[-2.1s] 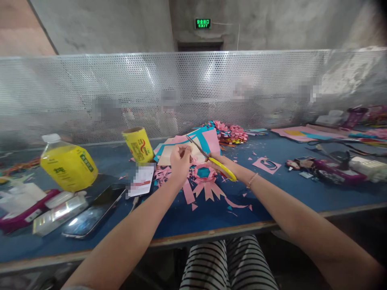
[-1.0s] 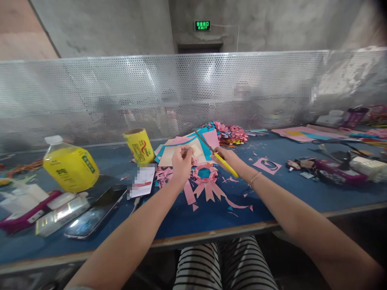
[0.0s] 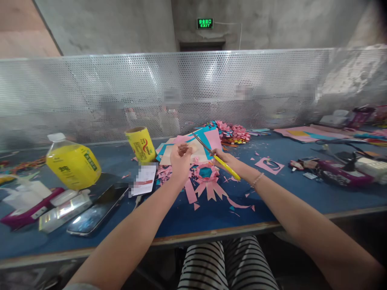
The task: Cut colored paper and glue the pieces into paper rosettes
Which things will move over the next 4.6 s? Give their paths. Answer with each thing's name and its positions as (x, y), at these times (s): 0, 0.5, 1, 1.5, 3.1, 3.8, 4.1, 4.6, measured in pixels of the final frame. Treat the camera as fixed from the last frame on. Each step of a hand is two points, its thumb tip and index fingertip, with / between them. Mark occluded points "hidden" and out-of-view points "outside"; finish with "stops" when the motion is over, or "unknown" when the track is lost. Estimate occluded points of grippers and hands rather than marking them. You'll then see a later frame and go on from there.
scissors with yellow and red handles: (216, 157) (212, 159) (211, 159) (212, 158) (235, 165) (249, 162) stops
small cream paper strip: (189, 148) (189, 148) (191, 148) (191, 149) (202, 158) (207, 161) (209, 163) (210, 160)
left hand: (192, 149)/(187, 145) (190, 147)/(185, 149) (192, 148)/(186, 150) (192, 149)/(187, 151) (204, 154)/(201, 156) (204, 157)/(205, 158) (207, 158)/(207, 159) (211, 160)/(211, 159)
right hand: (210, 161)/(211, 158) (210, 164)/(210, 159) (211, 164)/(212, 157) (212, 163)/(213, 157) (225, 156)/(224, 154) (211, 159)/(211, 160) (213, 159)/(212, 162) (214, 158)/(215, 160)

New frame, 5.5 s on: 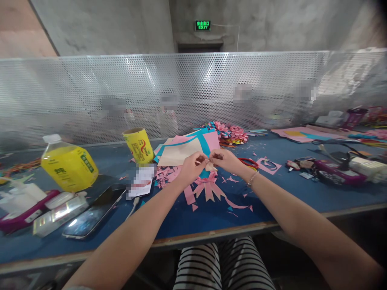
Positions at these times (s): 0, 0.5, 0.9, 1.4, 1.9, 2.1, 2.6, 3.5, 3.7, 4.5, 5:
left hand: (208, 161)/(208, 161) (214, 171)/(210, 159) (211, 168)/(208, 161) (208, 166)/(207, 163) (209, 164)/(208, 164) (210, 164)/(209, 159) (210, 165)/(209, 152) (213, 168)/(213, 155) (215, 169)/(214, 157) (214, 169)/(212, 158) (210, 164)/(211, 157)
right hand: (209, 160)/(211, 163) (210, 159)/(212, 160) (209, 160)/(211, 162) (207, 161)/(209, 163) (207, 163)/(204, 160) (208, 161)/(204, 159) (208, 160)/(207, 161) (208, 161)/(212, 162) (208, 161)/(210, 162) (207, 160)/(212, 163) (209, 157)/(213, 158)

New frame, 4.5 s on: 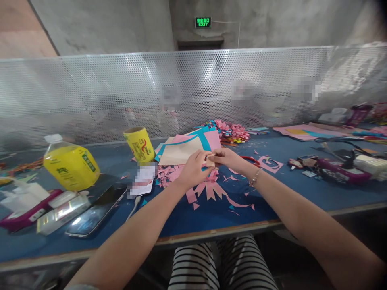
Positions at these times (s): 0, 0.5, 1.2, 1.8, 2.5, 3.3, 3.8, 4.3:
right hand: (208, 159)/(213, 162) (210, 155)/(214, 157) (209, 159)/(209, 158) (210, 158)/(209, 156) (212, 157)/(211, 152) (211, 159)/(210, 154) stops

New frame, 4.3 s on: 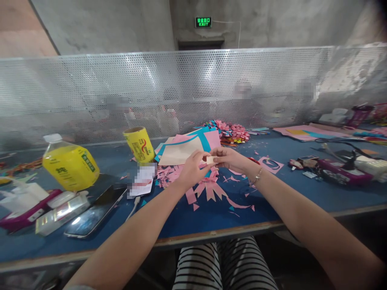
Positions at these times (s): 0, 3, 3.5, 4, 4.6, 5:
small cream paper strip: (210, 160) (200, 179) (202, 179) (201, 167) stops
yellow hot glue gun: hidden hidden (276, 120) (226, 143) (220, 151) (220, 150)
left hand: (214, 164)/(211, 158) (202, 170)/(207, 165) (202, 172)/(207, 168) (200, 157)/(199, 159) stops

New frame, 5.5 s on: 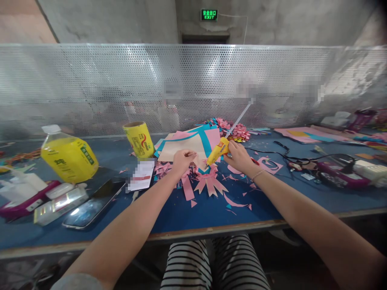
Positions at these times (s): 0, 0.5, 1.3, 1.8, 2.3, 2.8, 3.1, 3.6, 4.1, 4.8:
small cream paper strip: (200, 163) (200, 163) (200, 160) (200, 161) (205, 162) (206, 158) (208, 155) (210, 154) (210, 155) (211, 158)
yellow hot glue gun: (220, 149) (222, 147) (230, 141) (240, 146) (253, 152) stops
left hand: (198, 155)/(198, 155) (197, 155)/(197, 155) (199, 153)/(194, 154) (198, 152)/(192, 152) (205, 154)/(200, 153) (207, 155)/(202, 154) (207, 155)/(205, 154) (210, 157)/(210, 154) (213, 158)/(207, 156) (215, 160)/(211, 160)
right hand: (225, 155)/(225, 153) (226, 153)/(228, 152) (228, 149)/(234, 140) unknown

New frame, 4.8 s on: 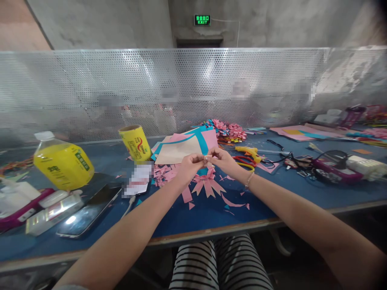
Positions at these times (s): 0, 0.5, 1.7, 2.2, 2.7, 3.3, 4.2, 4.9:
small cream paper strip: (207, 160) (208, 158) (200, 153) (198, 148) (198, 152) (203, 155) (200, 155) (201, 151)
yellow hot glue gun: (249, 151) (249, 151) hidden (244, 149) (246, 143) (224, 140) (223, 141) (238, 147)
left hand: (211, 162)/(208, 161) (211, 162)/(202, 161) (200, 157)/(197, 159) (197, 150)/(194, 153) (197, 154)/(195, 157) (201, 156)/(198, 160) (198, 154)/(198, 158) (203, 155)/(200, 156)

